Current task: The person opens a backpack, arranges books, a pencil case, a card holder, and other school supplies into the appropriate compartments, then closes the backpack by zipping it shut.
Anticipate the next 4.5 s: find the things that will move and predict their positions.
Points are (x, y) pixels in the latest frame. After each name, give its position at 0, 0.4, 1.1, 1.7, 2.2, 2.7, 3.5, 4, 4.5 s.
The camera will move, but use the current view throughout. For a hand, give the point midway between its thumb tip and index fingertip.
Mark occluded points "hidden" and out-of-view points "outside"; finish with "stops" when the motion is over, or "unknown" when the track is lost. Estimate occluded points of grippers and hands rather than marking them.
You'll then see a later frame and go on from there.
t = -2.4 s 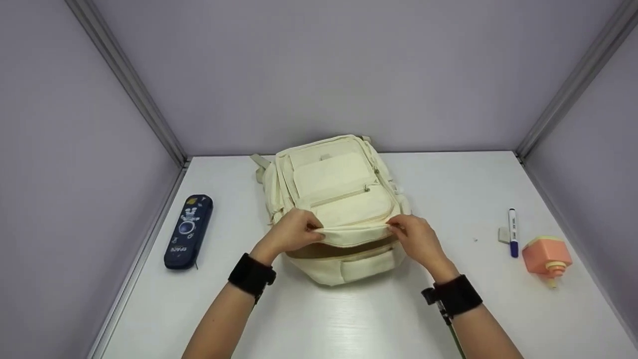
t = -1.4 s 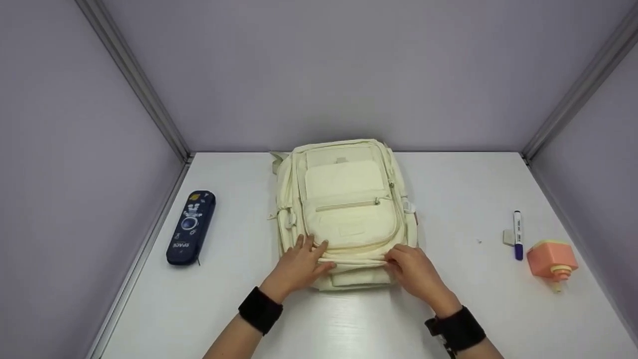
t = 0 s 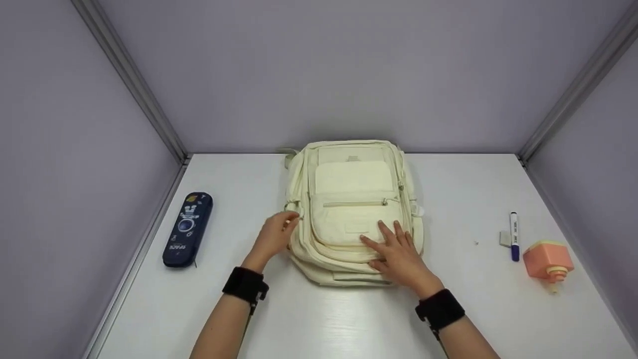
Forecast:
left hand: (301, 216) (282, 199) (291, 203) (285, 210) (288, 207) (286, 218) (286, 241) (289, 239) (295, 225)

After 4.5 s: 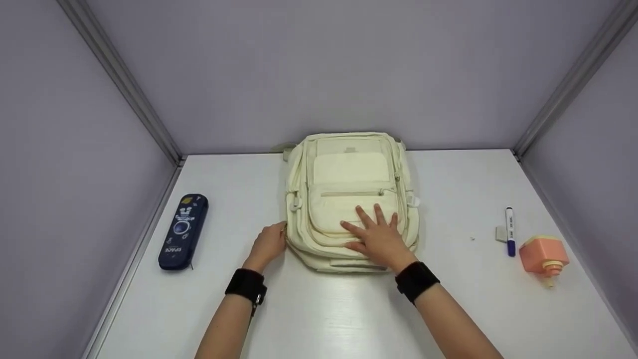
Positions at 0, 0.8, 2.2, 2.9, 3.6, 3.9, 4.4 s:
left hand: (291, 225) (285, 235) (315, 261) (308, 257) (305, 246) (306, 241) (309, 238)

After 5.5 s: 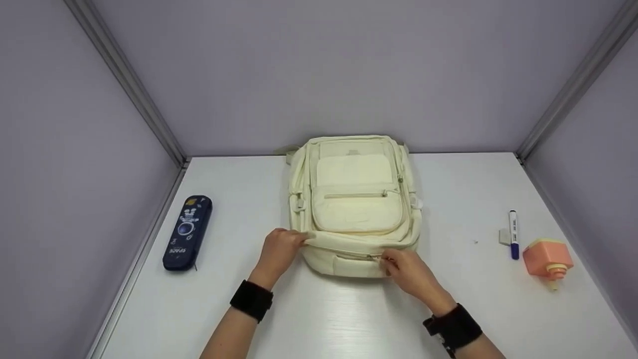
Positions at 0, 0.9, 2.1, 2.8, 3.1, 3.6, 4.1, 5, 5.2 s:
cream backpack: (355, 204) (356, 205) (354, 205) (351, 207) (351, 208) (350, 214) (348, 217) stops
left hand: (311, 238) (313, 237) (367, 248) (360, 251) (357, 255) (357, 266) (359, 271) (345, 251) (337, 248)
right hand: (381, 263) (407, 258) (396, 257) (420, 247) (423, 242) (423, 234) (423, 224) (413, 214) (410, 214)

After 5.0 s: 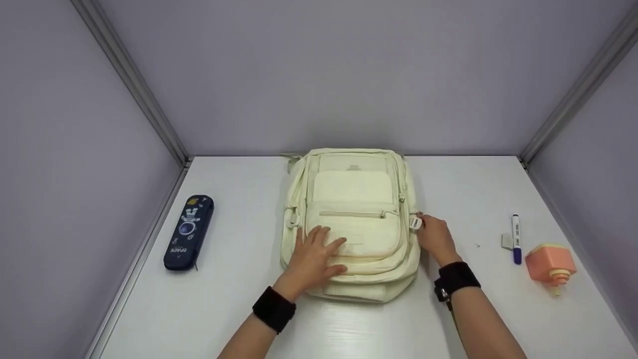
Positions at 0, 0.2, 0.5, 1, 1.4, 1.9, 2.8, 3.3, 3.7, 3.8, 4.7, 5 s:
left hand: (347, 253) (340, 250) (334, 248) stops
right hand: (416, 218) (413, 217) (407, 219) (418, 208) (412, 204) (390, 194) (396, 199) (395, 212) (400, 226) (401, 232) (395, 267) (380, 279)

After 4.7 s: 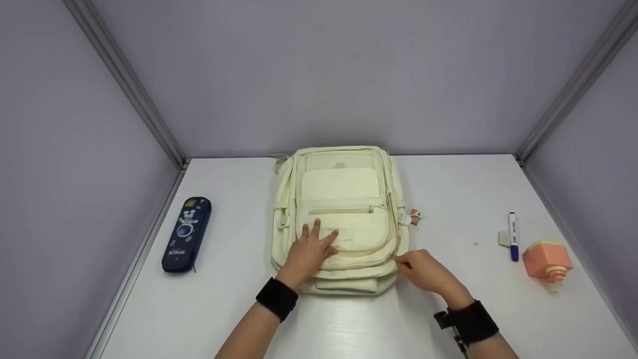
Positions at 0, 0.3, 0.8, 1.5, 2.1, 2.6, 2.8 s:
left hand: (338, 238) (339, 238) (335, 241) (347, 271) (347, 273) (346, 269) (347, 266)
right hand: (394, 266) (379, 278) (364, 279) (360, 281) (355, 272) (363, 262) (363, 262)

